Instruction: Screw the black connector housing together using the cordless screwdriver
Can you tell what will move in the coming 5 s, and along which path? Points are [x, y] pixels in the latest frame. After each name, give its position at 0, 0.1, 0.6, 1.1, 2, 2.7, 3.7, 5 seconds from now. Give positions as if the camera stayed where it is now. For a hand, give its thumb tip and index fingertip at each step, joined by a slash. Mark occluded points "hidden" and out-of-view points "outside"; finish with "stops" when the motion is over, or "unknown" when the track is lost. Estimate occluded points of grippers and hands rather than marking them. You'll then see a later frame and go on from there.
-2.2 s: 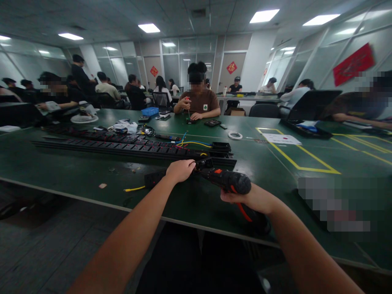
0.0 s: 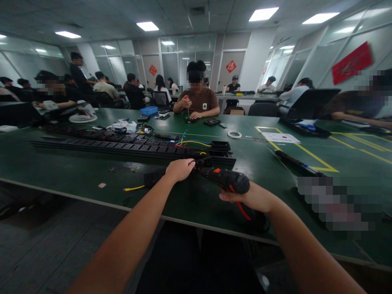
right hand: [220, 198]/[221, 192] [220, 198]/[221, 192] [220, 198]/[224, 194] [220, 198]/[225, 196] [220, 198]/[222, 196] [221, 196]/[219, 190] [221, 196]/[219, 189] [221, 196]/[216, 186]

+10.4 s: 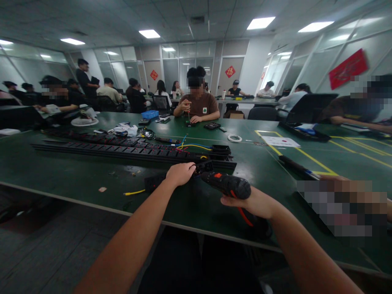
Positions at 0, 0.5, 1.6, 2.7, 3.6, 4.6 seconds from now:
right hand: [221, 202]/[215, 188] [221, 202]/[217, 193] [221, 202]/[218, 194] [221, 202]/[222, 199] [220, 203]/[219, 195] [220, 203]/[222, 200]

